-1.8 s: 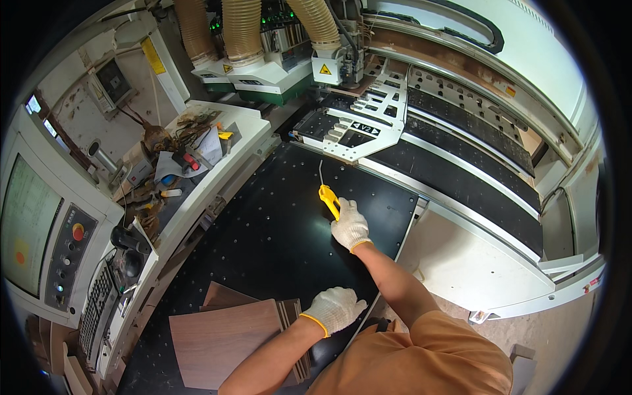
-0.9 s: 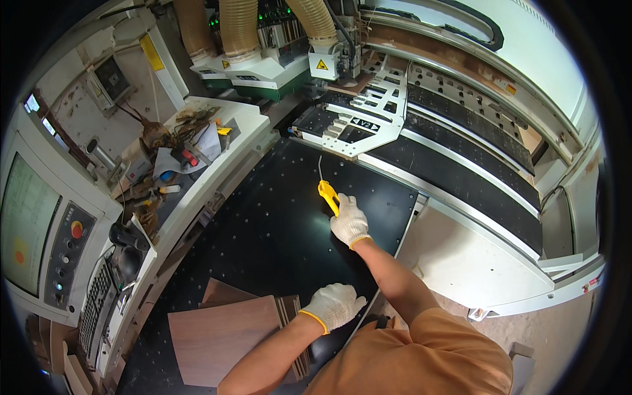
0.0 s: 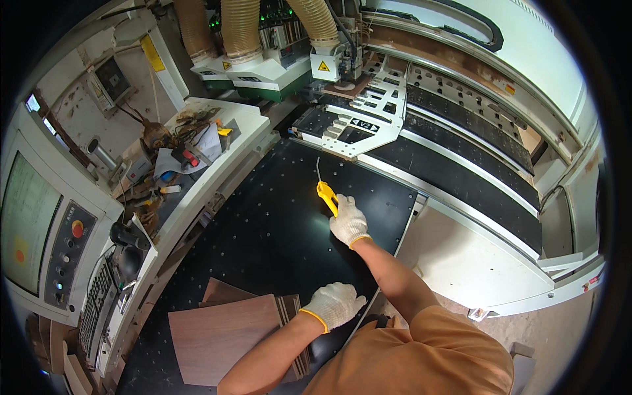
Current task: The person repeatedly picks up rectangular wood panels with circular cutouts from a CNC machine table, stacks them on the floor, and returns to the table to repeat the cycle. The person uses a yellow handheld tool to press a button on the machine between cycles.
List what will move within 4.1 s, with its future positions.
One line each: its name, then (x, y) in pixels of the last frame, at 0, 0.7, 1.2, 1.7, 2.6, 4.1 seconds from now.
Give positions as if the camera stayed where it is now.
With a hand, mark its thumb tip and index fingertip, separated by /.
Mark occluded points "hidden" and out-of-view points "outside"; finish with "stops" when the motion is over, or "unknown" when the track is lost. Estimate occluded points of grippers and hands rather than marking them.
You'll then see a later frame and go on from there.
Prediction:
yellow air blow gun: (327, 196) (325, 199) (415, 216) (387, 241) (354, 254) hidden
left hand: (366, 299)/(343, 304) (366, 299)/(344, 302) (366, 300)/(345, 303) (369, 299)/(349, 305) (375, 287)/(376, 282) (245, 376)/(268, 387)
right hand: (335, 219)/(340, 197) (332, 219)/(338, 201) (406, 227)/(411, 227) (390, 249)/(386, 257) (366, 264)/(368, 262) (297, 279)/(283, 262)

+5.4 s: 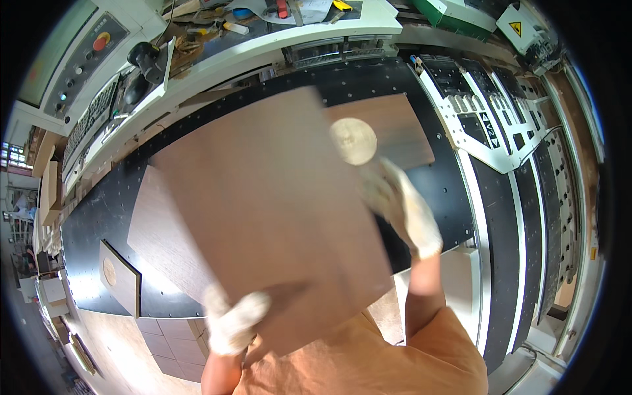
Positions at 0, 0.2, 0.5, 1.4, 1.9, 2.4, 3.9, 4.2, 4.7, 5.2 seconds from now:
plain brown wood panel: (281, 217) (392, 199) (394, 140) (389, 73) (399, 74) (410, 74) hidden hidden hidden hidden
wood panel with circular cutout: (380, 133) (324, 202) (372, 259) (361, 244) (363, 226) (356, 219) (117, 304) (109, 293) (113, 290) (117, 284)
left hand: (255, 299)/(257, 278) (340, 259)/(338, 269) (362, 292)/(348, 278) (351, 277)/(344, 265) (340, 269)/(340, 257) (314, 310)/(312, 308) (133, 323)/(151, 329) (119, 307)/(137, 314) (138, 306)/(142, 314) (120, 281)/(129, 291)
right hand: (382, 189)/(377, 171) (435, 233)/(428, 205) (420, 168)/(422, 154) (364, 101)/(390, 84) (383, 93)/(408, 77) (396, 104)/(401, 86) (129, 292)/(141, 287) (115, 272)/(126, 273) (139, 281)/(125, 248) (149, 279)/(127, 254)

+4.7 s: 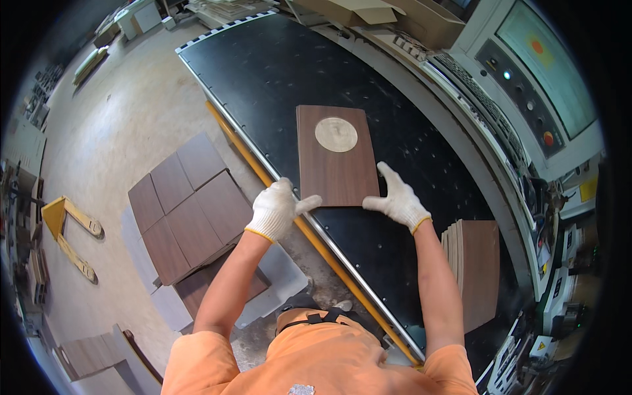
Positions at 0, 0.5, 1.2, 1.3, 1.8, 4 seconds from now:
wood panel with circular cutout: (337, 156) (334, 155) (334, 151) (335, 150) (335, 153) (451, 214)
left hand: (318, 197)/(285, 193) (323, 150)/(297, 159) (322, 151)/(296, 159) (321, 151)/(296, 159) (323, 158)/(295, 161) (478, 311)/(466, 314)
right hand: (367, 201)/(385, 164) (365, 209)/(374, 166) (362, 201)/(373, 166) (361, 201)/(372, 166) (361, 203)/(370, 166) outside

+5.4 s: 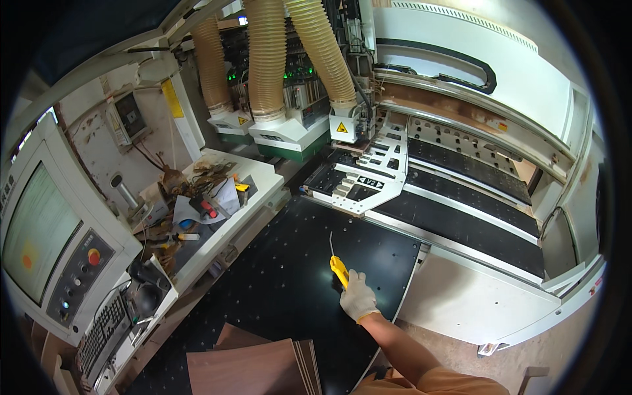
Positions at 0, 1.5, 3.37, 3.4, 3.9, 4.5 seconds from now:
yellow air blow gun: (339, 270) (338, 258) stops
right hand: (346, 292)/(353, 274) (344, 279)/(352, 258) stops

